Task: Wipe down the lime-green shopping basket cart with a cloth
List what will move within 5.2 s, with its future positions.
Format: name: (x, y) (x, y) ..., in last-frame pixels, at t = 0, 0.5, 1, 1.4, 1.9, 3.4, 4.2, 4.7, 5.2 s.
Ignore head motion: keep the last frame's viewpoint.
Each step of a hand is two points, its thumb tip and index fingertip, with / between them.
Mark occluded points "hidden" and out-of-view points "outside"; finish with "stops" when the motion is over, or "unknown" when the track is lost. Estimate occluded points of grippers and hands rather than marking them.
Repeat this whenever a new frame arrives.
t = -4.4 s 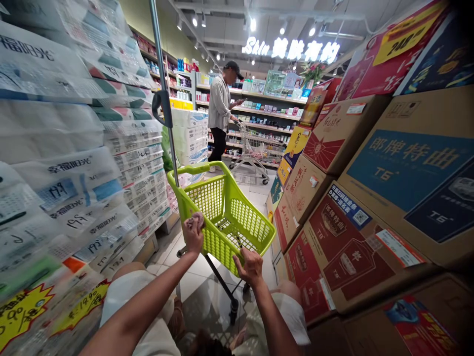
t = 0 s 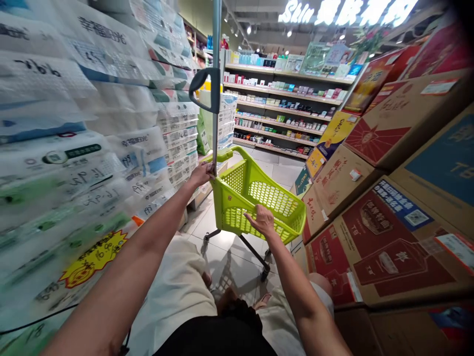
lime-green shopping basket cart: (253, 201) (263, 209) (263, 205) (262, 205) (267, 206) (264, 206) (255, 207) stops
small pinkish-grey cloth: (210, 170) (217, 179) (221, 178) (220, 177) (209, 180) (252, 192) (220, 199) (216, 206) (226, 212)
left hand: (214, 175)/(212, 170) (218, 193)/(221, 181) (223, 189)/(225, 184) (219, 181)/(223, 181) (210, 188)/(215, 178) (251, 203)/(260, 195) (211, 210)/(225, 201) (220, 221)/(218, 211) (231, 222)/(227, 209)
right hand: (245, 212)/(253, 212) (242, 202)/(247, 206) (244, 201)/(249, 207) (243, 202)/(248, 206) (258, 209)/(261, 214) (270, 213)/(270, 215) (273, 216)/(276, 220) (249, 230)/(244, 217) (259, 226)/(248, 225)

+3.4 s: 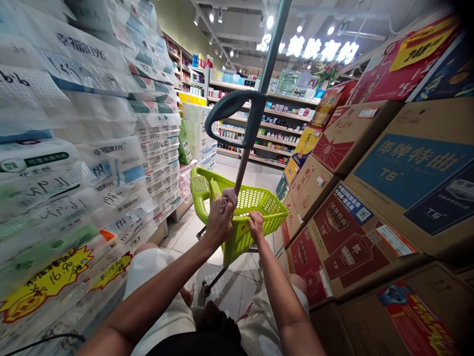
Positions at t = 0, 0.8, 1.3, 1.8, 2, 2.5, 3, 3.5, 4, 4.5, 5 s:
lime-green shopping basket cart: (243, 213) (235, 214) (234, 210) (234, 210) (233, 210) (229, 210) (227, 209) stops
small pinkish-grey cloth: (228, 199) (197, 207) (193, 214) (204, 220) (202, 214) (193, 210) (189, 190) (175, 197) (178, 183) (200, 192) (198, 190)
left hand: (227, 209)/(236, 201) (188, 218)/(202, 209) (198, 229)/(195, 219) (209, 230)/(205, 217) (205, 224)/(201, 210) (202, 217)/(201, 207) (193, 194)/(197, 188) (212, 192)/(215, 196) (206, 186)/(206, 191) (202, 195)/(207, 194) (210, 191)/(207, 196)
right hand: (249, 219)/(249, 221) (252, 222)/(254, 226) (225, 235)/(220, 223) (234, 231)/(225, 230) (243, 229)/(233, 230) (250, 228)/(240, 232) (247, 227)/(238, 232) (246, 228)/(237, 232) (246, 228)/(238, 233) (256, 222)/(249, 229) (235, 209)/(234, 214)

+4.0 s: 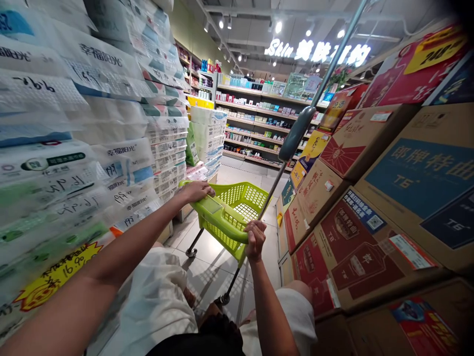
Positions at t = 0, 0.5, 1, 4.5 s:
lime-green shopping basket cart: (230, 212) (231, 212) (231, 211) (237, 205)
small pinkish-grey cloth: (185, 185) (206, 194) (205, 192) hidden
right hand: (252, 233)/(244, 237) (261, 226)/(255, 233) (240, 213)/(240, 218) (238, 222)/(234, 224)

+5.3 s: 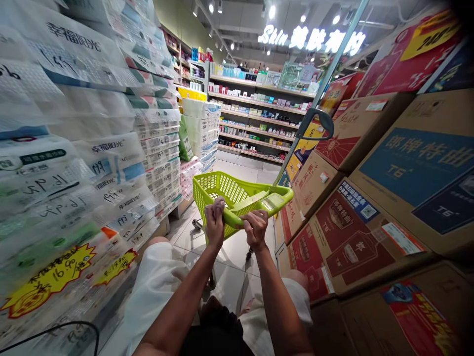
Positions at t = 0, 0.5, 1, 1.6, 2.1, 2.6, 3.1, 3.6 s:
lime-green shopping basket cart: (234, 200) (233, 205) (233, 207) stops
small pinkish-grey cloth: hidden (237, 209) (224, 206) (197, 197) (190, 199) (187, 204) (205, 207) (199, 206)
right hand: (246, 222)/(240, 226) (258, 216)/(260, 223) (256, 217)/(259, 222) (262, 220)/(264, 224) (268, 222)/(268, 226) (267, 223)/(266, 225) (260, 222)/(260, 224) (262, 221)/(262, 224)

